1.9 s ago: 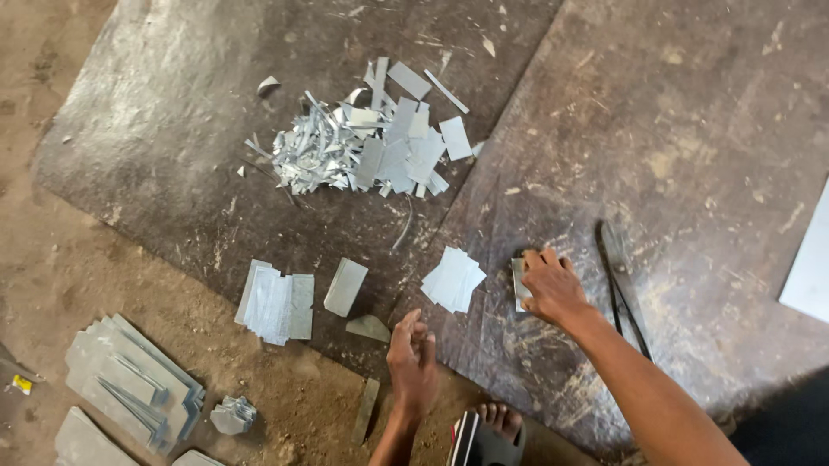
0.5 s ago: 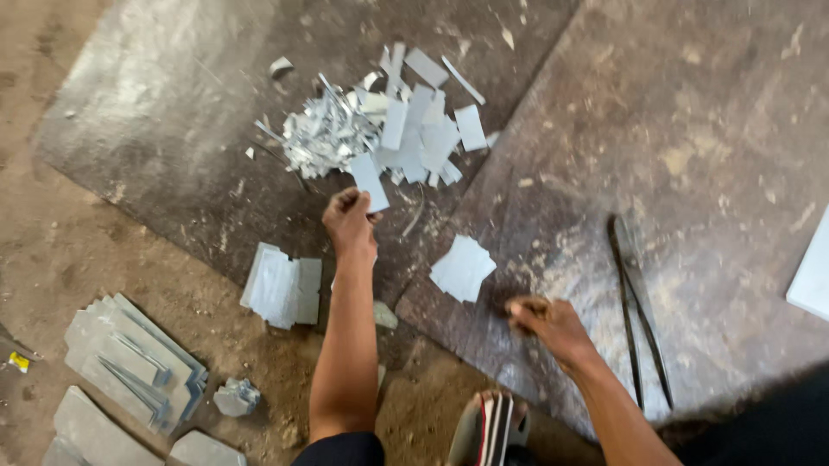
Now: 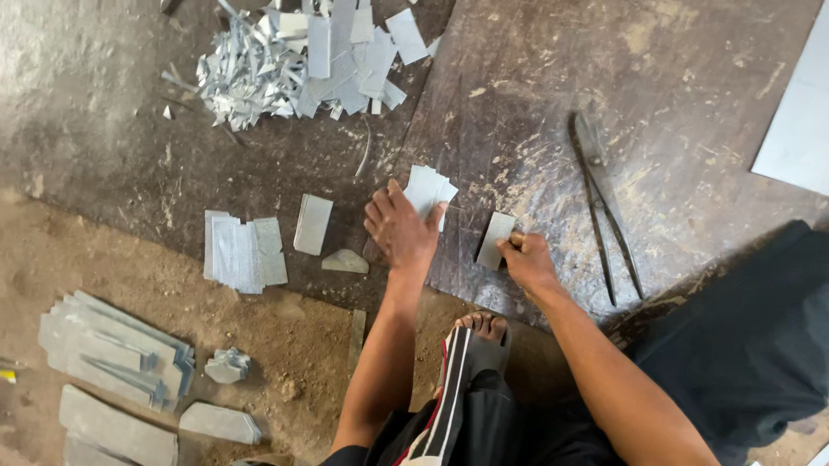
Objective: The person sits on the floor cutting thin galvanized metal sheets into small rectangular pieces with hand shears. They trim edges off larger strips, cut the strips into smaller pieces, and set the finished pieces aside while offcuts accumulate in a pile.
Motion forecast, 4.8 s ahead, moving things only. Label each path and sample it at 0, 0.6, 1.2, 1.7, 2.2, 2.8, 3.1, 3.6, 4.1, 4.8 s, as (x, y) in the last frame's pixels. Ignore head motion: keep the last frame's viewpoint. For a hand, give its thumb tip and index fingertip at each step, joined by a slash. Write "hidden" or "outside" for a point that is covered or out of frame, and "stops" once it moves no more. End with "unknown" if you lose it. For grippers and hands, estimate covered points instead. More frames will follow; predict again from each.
metal hand shears: (597, 194) (597, 194) (597, 194) (597, 194) (597, 194) (587, 205) (583, 224) (601, 181) (605, 187) (605, 187)
dull gray curved metal template: (345, 261) (345, 261) (345, 261) (345, 261) (345, 261) (345, 261) (345, 261) (337, 260) (340, 272) (518, 265)
fanned bunch of shiny metal rectangles: (429, 194) (456, 210) (481, 229) (333, 226) (307, 221) stops
left hand: (440, 206)/(393, 186) (452, 225)/(433, 209) (482, 238)/(478, 238) (337, 228)/(330, 220) (308, 219)/(270, 209) (477, 324)/(485, 299) (511, 412)/(529, 373) (370, 269)/(349, 261) (337, 274)/(320, 282) (305, 218)/(281, 212)
right hand: (498, 242)/(502, 252) (502, 242)/(506, 257) (495, 252)/(494, 254) (516, 263)/(517, 256) (606, 259)/(645, 258) (572, 259)/(583, 262) (576, 279)/(582, 280) (591, 239)/(611, 233) (487, 277)/(488, 251) (522, 259)/(519, 254)

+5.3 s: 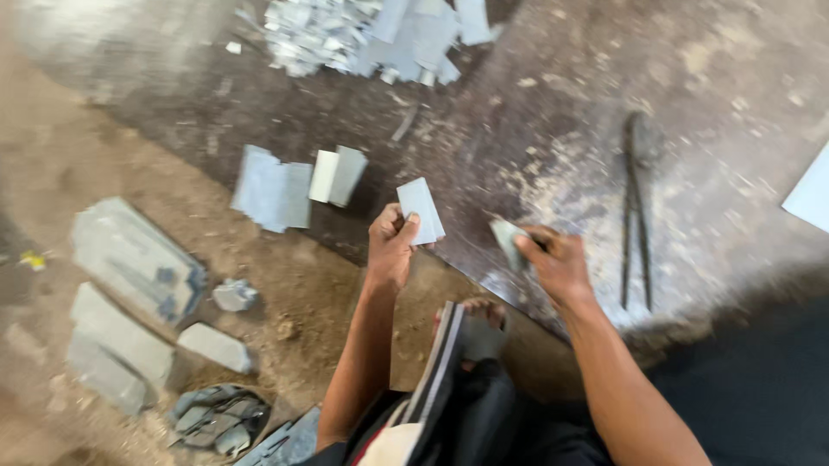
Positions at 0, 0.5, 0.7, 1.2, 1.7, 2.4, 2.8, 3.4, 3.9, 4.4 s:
dull gray curved metal template: (509, 243) (520, 250) (514, 249) (507, 249) (493, 245) (496, 236) (496, 242) (527, 239) (516, 241) (541, 229)
small stack of gray metal rectangles: (345, 176) (345, 176) (345, 176) (345, 176) (345, 176) (365, 189) (384, 183) (427, 188) stops
shiny rectangular metal blank: (420, 211) (512, 245) (507, 245) (500, 246) (491, 246) (493, 235) (493, 238) (522, 238) (511, 247) (537, 228)
bright rectangular metal piece: (324, 176) (324, 176) (324, 167) (312, 177) (503, 230) (504, 219) (503, 223) (536, 223) hidden hidden
left hand: (412, 213)/(416, 208) (404, 196)/(404, 192) (327, 170)/(306, 161) (313, 174)/(301, 169) (414, 203)/(417, 204) (364, 191)/(333, 171) (385, 200)/(364, 182) (427, 184)/(403, 177) (501, 231)/(498, 198) (512, 226)/(518, 219)
right hand: (520, 244)/(519, 237) (521, 250)/(521, 244) (519, 250)/(522, 244) (508, 252)/(508, 245) (495, 251)/(494, 240) (495, 239)/(496, 235) (495, 243)/(497, 237) (525, 241)/(524, 234) (522, 253)/(525, 248) (555, 242)/(570, 242)

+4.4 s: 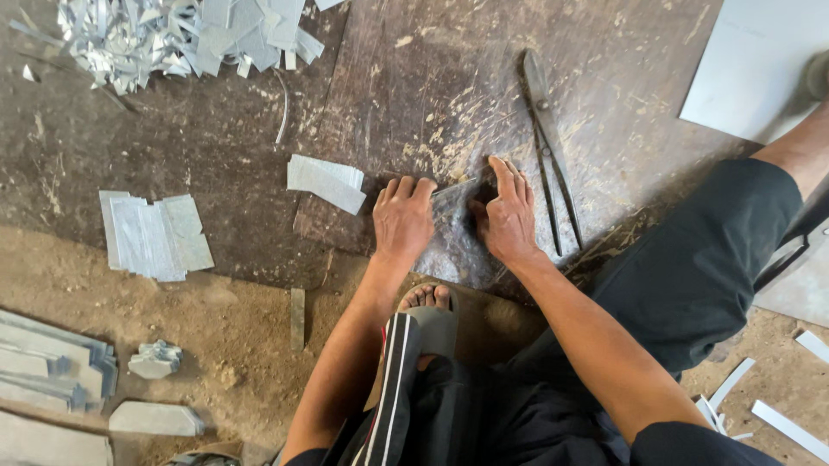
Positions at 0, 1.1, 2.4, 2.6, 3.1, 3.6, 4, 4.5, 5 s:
dull gray curved metal template: (452, 197) (451, 238) (455, 261) (455, 260) (457, 259) (457, 257) (441, 237) stops
shiny rectangular metal blank: (452, 193) (453, 229) (456, 251) (457, 252) (457, 252) (460, 251) (441, 232) stops
left hand: (427, 198)/(430, 189) (444, 258)/(454, 248) (443, 282)/(457, 270) (445, 282)/(461, 271) (444, 281)/(454, 276) (446, 263)/(451, 248) (438, 237)/(435, 231) (430, 231)/(423, 225) (434, 228)/(429, 223)
right hand: (474, 202)/(488, 197) (472, 248)/(473, 217) (478, 260)/(476, 238) (479, 261)/(476, 241) (478, 264)/(473, 244) (472, 256)/(473, 256) (457, 243)/(453, 239) (456, 247)/(464, 216) (461, 240)/(467, 216)

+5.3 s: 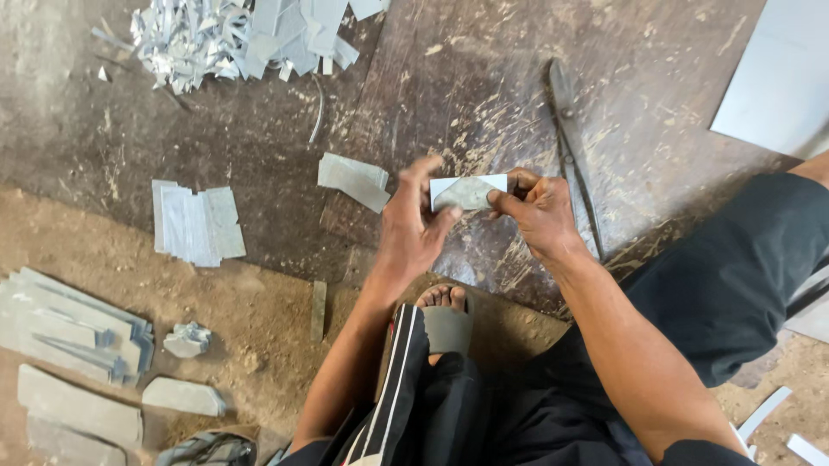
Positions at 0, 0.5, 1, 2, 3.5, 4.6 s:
metal hand shears: (570, 149) (570, 149) (570, 149) (554, 145) (473, 181) (451, 182)
dull gray curved metal template: (466, 195) (461, 192) (446, 199) (404, 162) (413, 112) (381, 107)
shiny rectangular metal blank: (468, 192) (463, 190) (447, 195) (404, 158) (410, 106) (381, 102)
left hand: (454, 206)/(438, 168) (444, 209)/(436, 178) (445, 203)/(447, 193) (404, 166)/(408, 156) (413, 116)/(407, 109) (379, 112)/(378, 103)
right hand: (491, 198)/(490, 195) (488, 196)/(488, 194) (474, 202)/(477, 196) (513, 216)/(514, 238) (474, 212)/(472, 214) (458, 214)/(461, 217)

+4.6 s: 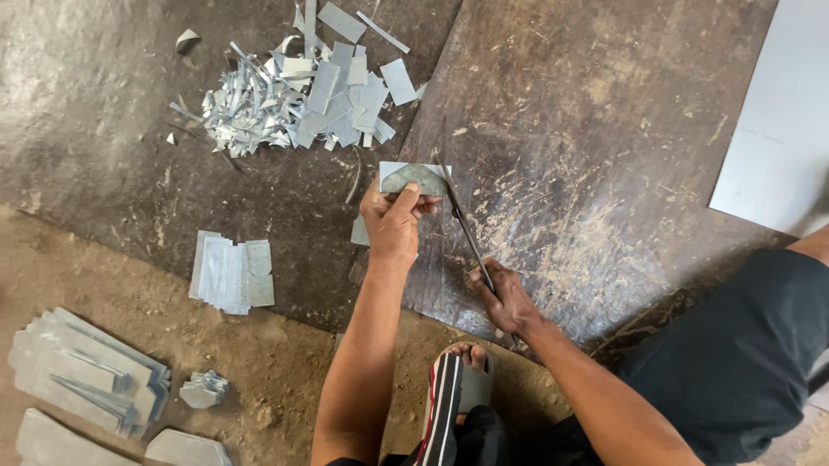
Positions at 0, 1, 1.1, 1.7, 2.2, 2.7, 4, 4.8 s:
metal hand shears: (471, 246) (459, 247) (460, 243) (498, 260) (495, 263) (499, 260) (490, 264) (482, 262)
dull gray curved metal template: (416, 180) (411, 197) (415, 196) (439, 254) (481, 271) (452, 253) (445, 202) (440, 203)
shiny rectangular metal blank: (416, 176) (411, 192) (416, 191) (436, 246) (484, 263) (455, 248) (448, 196) (443, 198)
left hand: (414, 184)/(414, 177) (408, 196)/(412, 183) (414, 200)/(417, 187) (438, 250)/(436, 233) (481, 265)/(482, 259) (450, 251)/(454, 250) (444, 197)/(448, 197) (440, 201)/(441, 194)
right hand: (477, 276)/(479, 279) (471, 281)/(468, 283) (470, 282)/(471, 286) (503, 283)/(521, 289) (494, 270)/(497, 271) (501, 313)/(520, 297) (498, 307)/(490, 294) (488, 297)/(488, 296)

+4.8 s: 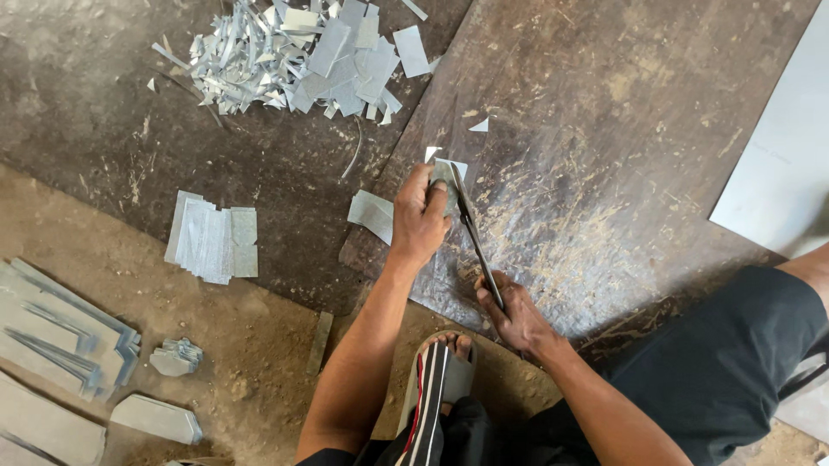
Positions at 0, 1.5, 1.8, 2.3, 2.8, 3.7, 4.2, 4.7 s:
metal hand shears: (478, 252) (463, 244) (465, 263) (487, 295) (497, 259) stops
dull gray curved metal template: (444, 188) (432, 193) (426, 203) (375, 197) (447, 241) (474, 259) (472, 277) (478, 270)
shiny rectangular metal blank: (448, 183) (435, 189) (428, 199) (380, 193) (455, 238) (481, 256) (480, 273) (486, 267)
left hand: (444, 185)/(446, 178) (434, 192)/(436, 190) (426, 198)/(430, 196) (372, 190)/(378, 182) (441, 232)/(454, 226) (468, 262)/(477, 251) (474, 276)/(481, 271) (477, 275)/(482, 266)
right hand: (481, 288)/(480, 286) (470, 290)/(470, 285) (474, 299)/(468, 282) (500, 328)/(486, 314) (495, 253)/(498, 230) (490, 262)/(497, 267) (491, 276)/(489, 263) (489, 272)/(498, 274)

